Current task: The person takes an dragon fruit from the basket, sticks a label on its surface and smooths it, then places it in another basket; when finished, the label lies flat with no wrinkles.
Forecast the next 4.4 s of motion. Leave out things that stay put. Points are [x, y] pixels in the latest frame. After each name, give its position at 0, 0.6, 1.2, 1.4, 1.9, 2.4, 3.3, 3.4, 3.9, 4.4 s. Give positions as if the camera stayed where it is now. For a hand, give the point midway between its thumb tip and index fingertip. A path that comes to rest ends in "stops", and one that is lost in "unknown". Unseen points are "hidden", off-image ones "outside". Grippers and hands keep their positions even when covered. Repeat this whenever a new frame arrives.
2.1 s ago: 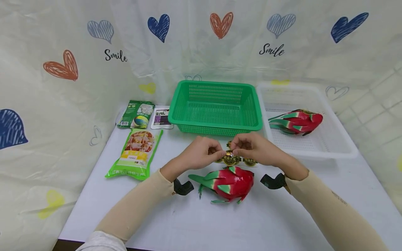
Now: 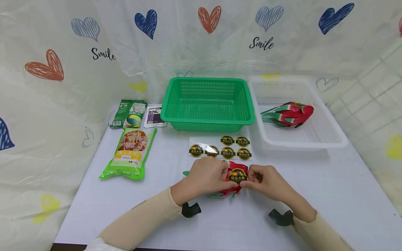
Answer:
red and green dragon fruit: [228, 180] [228, 180] [228, 179] [228, 179] [227, 180] [225, 179] [245, 174] [255, 170] [301, 147] [308, 123]
round black and gold label: [238, 177] [238, 178] [238, 177] [238, 177] [238, 178] [238, 178] [263, 172] [275, 169] [326, 144] [334, 120]
left hand: [235, 183] [232, 175] [230, 177] [230, 179] [231, 167] [248, 114] [261, 113] [261, 112] [260, 111] [259, 108]
right hand: [253, 184] [252, 178] [253, 180] [254, 182] [251, 174] [232, 178] [252, 174] [263, 171] [314, 143] [324, 119]

